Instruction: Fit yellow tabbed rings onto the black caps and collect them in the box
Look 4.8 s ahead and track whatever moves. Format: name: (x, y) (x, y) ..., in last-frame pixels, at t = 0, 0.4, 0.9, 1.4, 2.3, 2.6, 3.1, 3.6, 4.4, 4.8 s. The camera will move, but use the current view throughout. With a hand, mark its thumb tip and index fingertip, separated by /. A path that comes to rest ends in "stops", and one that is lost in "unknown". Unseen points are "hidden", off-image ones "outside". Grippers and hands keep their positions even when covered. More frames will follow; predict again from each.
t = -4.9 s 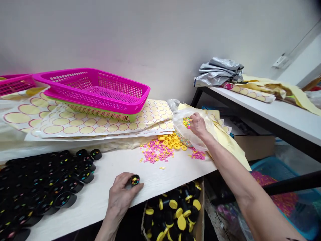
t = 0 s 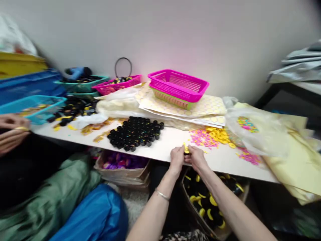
black cap: (187, 153) (189, 153) (190, 150) (195, 167) (223, 216) (223, 225) (223, 212) hidden hidden hidden
yellow tabbed ring: (187, 150) (189, 150) (189, 148) (197, 165) (222, 212) (223, 222) (224, 218) hidden hidden hidden
left hand: (186, 147)/(186, 156) (188, 143)/(189, 151) (189, 142)/(189, 149) (201, 171)/(198, 162) (228, 223)/(228, 218) (225, 232)/(226, 214) (165, 156)/(165, 152) (157, 141)/(152, 142) (186, 151)/(182, 144) (186, 150)/(184, 144)
right hand: (190, 144)/(189, 148) (189, 143)/(189, 148) (189, 142)/(191, 148) (203, 156)/(200, 160) (220, 221)/(211, 204) (218, 224)/(213, 206) (220, 217)/(218, 201) (208, 213)/(208, 196) (214, 149)/(213, 152) (215, 148)/(215, 151)

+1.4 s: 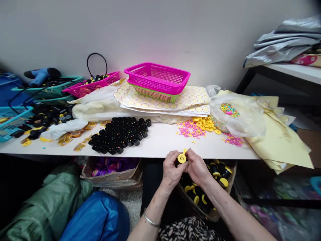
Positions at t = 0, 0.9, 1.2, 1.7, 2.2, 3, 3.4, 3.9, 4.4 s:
black cap: (181, 161) (209, 202) (211, 210) (211, 197) hidden hidden hidden hidden hidden
yellow tabbed ring: (182, 158) (208, 198) (211, 207) (212, 202) hidden hidden hidden hidden hidden
left hand: (187, 163)/(183, 155) (214, 207)/(214, 203) (213, 216)/(212, 199) (151, 155)/(150, 151) (142, 141)/(136, 143) (172, 146)/(168, 140) (173, 145)/(170, 139) (175, 145)/(172, 141) (172, 146)/(172, 142)
right hand: (187, 149)/(184, 153) (206, 208)/(198, 193) (206, 210)/(201, 194) (209, 202)/(206, 187) (198, 202)/(197, 186) (199, 139)/(199, 142) (200, 138)/(200, 141) (183, 138)/(181, 140) (171, 142)/(171, 145)

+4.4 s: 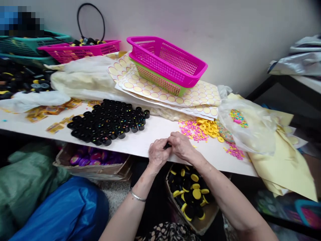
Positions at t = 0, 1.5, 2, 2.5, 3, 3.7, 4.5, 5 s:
black cap: (168, 145) (169, 144) (166, 146) (168, 146) (168, 146) (170, 145) (177, 175) (181, 181)
yellow tabbed ring: hidden (200, 153) (172, 143) (169, 143) (169, 143) (170, 141) (178, 173) (184, 177)
left hand: (172, 148)/(172, 143) (172, 152)/(167, 139) (172, 149)/(170, 146) (164, 144)/(163, 139) (171, 139)/(168, 143) (171, 136)/(168, 139) (182, 182)/(182, 169) (192, 192)/(189, 177)
right hand: (171, 143)/(170, 146) (204, 150)/(203, 153) (175, 147)/(175, 144) (170, 146)/(170, 148) (169, 145)/(167, 144) (170, 135)/(171, 140) (183, 173)/(179, 171) (197, 173)/(188, 178)

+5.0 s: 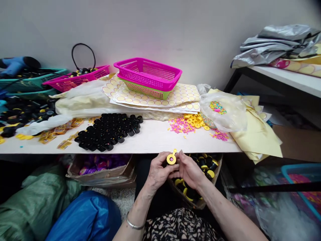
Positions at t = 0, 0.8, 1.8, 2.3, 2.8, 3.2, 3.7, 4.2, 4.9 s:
black cap: (170, 161) (187, 179) (194, 180) hidden hidden hidden hidden hidden hidden
yellow tabbed ring: (172, 159) (187, 176) (194, 175) hidden hidden hidden hidden hidden hidden
left hand: (179, 167)/(176, 158) (190, 180)/(194, 177) (188, 186)/(184, 167) (128, 137)/(126, 135) (134, 137)/(134, 136) (141, 139)/(138, 136) (145, 142)/(141, 138) (147, 143)/(143, 138) (147, 144)/(146, 140)
right hand: (180, 152)/(175, 159) (185, 183)/(180, 168) (191, 177)/(191, 166) unknown

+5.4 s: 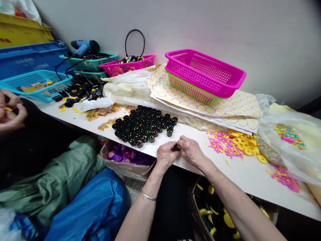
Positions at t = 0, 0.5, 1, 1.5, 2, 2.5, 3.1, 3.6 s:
black cap: (177, 147) (179, 145) (176, 143) (179, 149) (177, 149) (175, 150) (181, 151) (182, 152)
yellow tabbed ring: (262, 159) (262, 159) (236, 155) (209, 151) (180, 147) (175, 147) (181, 150) (181, 149)
left hand: (180, 151)/(180, 146) (181, 149)/(179, 143) (182, 148)/(176, 139) (183, 155)/(179, 145) (181, 153)/(179, 150) (175, 150)/(177, 146) (180, 143)/(182, 149) (180, 143)/(177, 144)
right hand: (182, 146)/(180, 151) (189, 146)/(187, 146) (262, 155)/(266, 153) (265, 155)/(272, 157) (183, 150)/(181, 147) (180, 150)/(179, 151) (182, 142)/(179, 145) (183, 144)/(183, 149)

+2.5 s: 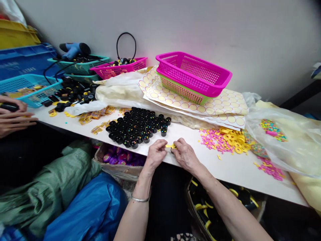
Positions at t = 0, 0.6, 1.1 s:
black cap: (169, 149) (175, 150) (175, 150)
left hand: (169, 150)/(170, 145) (174, 142)/(175, 148) (173, 142)/(171, 143)
right hand: (174, 149)/(172, 150) (175, 141)/(173, 145) (176, 143)/(177, 147)

